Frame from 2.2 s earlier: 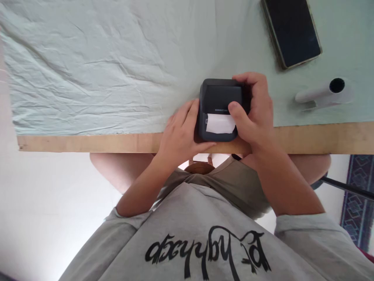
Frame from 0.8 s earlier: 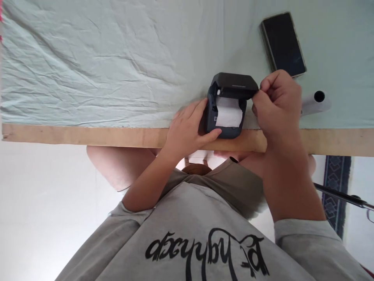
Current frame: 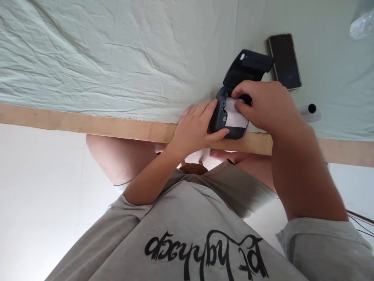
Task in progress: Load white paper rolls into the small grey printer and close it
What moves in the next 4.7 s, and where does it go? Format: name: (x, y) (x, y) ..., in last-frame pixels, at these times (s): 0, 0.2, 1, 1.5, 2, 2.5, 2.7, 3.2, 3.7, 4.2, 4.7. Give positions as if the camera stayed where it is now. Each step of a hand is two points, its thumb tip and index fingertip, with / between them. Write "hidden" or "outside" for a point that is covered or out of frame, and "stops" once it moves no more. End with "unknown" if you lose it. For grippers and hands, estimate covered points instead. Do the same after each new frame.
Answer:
white paper roll with narrow core: (235, 109) (235, 109) (289, 106) (267, 104) stops
white paper roll with wide black core: (308, 112) (308, 112) (308, 112) (308, 112) (301, 115) (300, 117) (303, 118) (302, 118) (251, 139) (232, 143) (233, 145)
left hand: (227, 130)/(216, 101) (226, 130)/(216, 101) (233, 144)/(216, 101) (232, 138)/(216, 101) (221, 139)/(225, 110) (222, 137)/(225, 110) (221, 138)/(225, 111) (220, 139)/(224, 115) (248, 161)/(244, 126) (242, 163)/(237, 128) (232, 142)/(245, 134)
right hand: (235, 105)/(232, 100) (234, 113)/(228, 102) (274, 105)/(278, 106) (255, 113)/(268, 96) (296, 115)/(336, 102) (278, 121)/(300, 111) (278, 120)/(302, 111) (285, 126)/(308, 112) (239, 143)/(247, 143) (240, 150)/(239, 156) (231, 151)/(233, 159)

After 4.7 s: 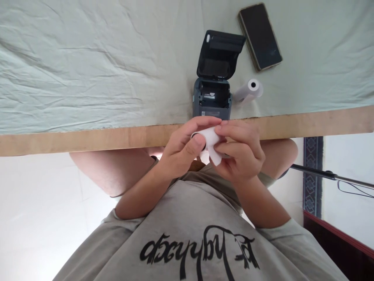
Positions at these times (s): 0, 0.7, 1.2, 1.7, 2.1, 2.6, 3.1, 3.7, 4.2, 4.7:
white paper roll with wide black core: (207, 141) (228, 87) (216, 88) (214, 83) (216, 84) (215, 100) (213, 104) hidden hidden hidden
left hand: (203, 138)/(221, 126) (212, 110)/(204, 90) (208, 114)/(202, 89) (208, 113)/(202, 88) (208, 114)/(201, 89) (205, 108)/(202, 90) (207, 113)/(201, 90) (208, 114)/(198, 87) (210, 114)/(207, 92) (211, 114)/(206, 94)
right hand: (210, 146)/(214, 154) (228, 99)/(233, 93) (222, 93)/(220, 91) (218, 91)/(225, 93) (220, 90)/(225, 92) (222, 109)/(225, 114) (245, 79)/(247, 60) (254, 91)/(243, 114) (222, 91)/(236, 116) (220, 97)/(238, 113)

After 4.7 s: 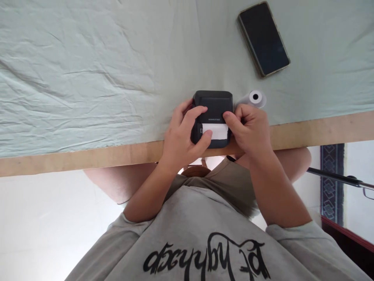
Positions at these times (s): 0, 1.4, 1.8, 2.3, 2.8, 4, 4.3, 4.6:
left hand: (211, 132)/(205, 109) (211, 135)/(198, 105) (185, 127)/(176, 113) (180, 117)/(177, 121) (199, 134)/(194, 113) (212, 153)/(194, 112) (214, 152)/(191, 109) (213, 150)/(190, 109)
right hand: (219, 112)/(240, 128) (230, 114)/(237, 130) (230, 118)/(235, 130) (228, 119)/(235, 131) (229, 120)/(234, 131) (229, 120)/(234, 132) (235, 118)/(234, 133) (239, 120)/(232, 131)

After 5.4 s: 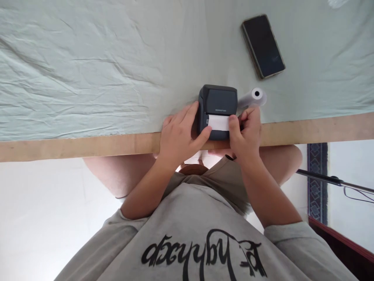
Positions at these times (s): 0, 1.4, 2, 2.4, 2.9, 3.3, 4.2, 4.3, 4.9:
white paper roll with narrow core: (252, 98) (252, 98) (252, 98) (252, 98) (252, 98) (250, 96) (249, 106) stops
white paper roll with wide black core: hidden (220, 108) (303, 96) (279, 96) (283, 95) stops
left hand: (209, 126)/(197, 104) (200, 125)/(200, 106) (200, 125)/(200, 105) (200, 125)/(202, 105) (202, 124)/(201, 105) stops
right hand: (231, 113)/(240, 123) (230, 108)/(216, 96) (286, 92)/(296, 94) (272, 101)/(285, 84) (253, 110)/(258, 84) (243, 109)/(251, 82) (242, 113)/(242, 97) (242, 111)/(243, 95) (237, 110)/(256, 94)

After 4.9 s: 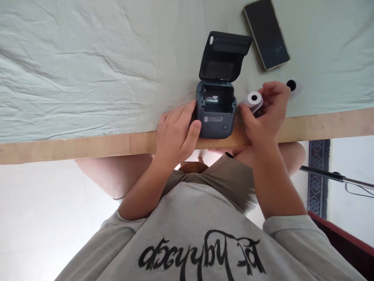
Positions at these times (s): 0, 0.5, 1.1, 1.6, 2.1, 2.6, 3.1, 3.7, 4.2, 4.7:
white paper roll with narrow core: (252, 101) (225, 93) (217, 99) (216, 107) stops
left hand: (200, 121)/(200, 102) (209, 128)/(197, 103) (209, 128)/(198, 104) (210, 120)/(198, 104) (205, 124)/(197, 105) (215, 139)/(211, 103) (212, 139)/(211, 104) (211, 142)/(206, 107) (213, 142)/(205, 106) (214, 143)/(195, 96)
right hand: (237, 106)/(258, 88) (215, 103)/(223, 92) (222, 103)/(215, 104) (217, 129)/(214, 128) (266, 74)/(268, 52) (224, 101)/(221, 83) (220, 107)/(214, 88) stops

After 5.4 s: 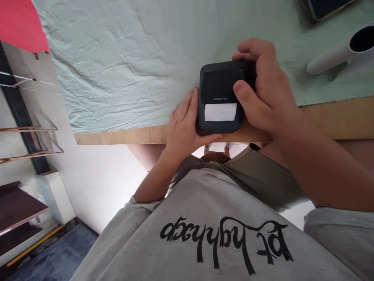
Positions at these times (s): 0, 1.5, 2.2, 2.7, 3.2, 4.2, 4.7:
white paper roll with narrow core: (221, 97) (221, 97) (221, 97) (220, 92) (226, 86) (272, 67) (265, 67)
left hand: (226, 137)/(199, 89) (224, 140)/(200, 91) (210, 119)/(200, 88) (210, 119)/(200, 88) (193, 123)/(204, 89) (199, 119)/(201, 88) (205, 117)/(199, 89)
right hand: (232, 89)/(228, 51) (245, 102)/(234, 46) (250, 55)/(234, 29) (227, 77)/(224, 74) (238, 92)/(227, 73) (273, 86)/(292, 34) (308, 59)/(328, 27)

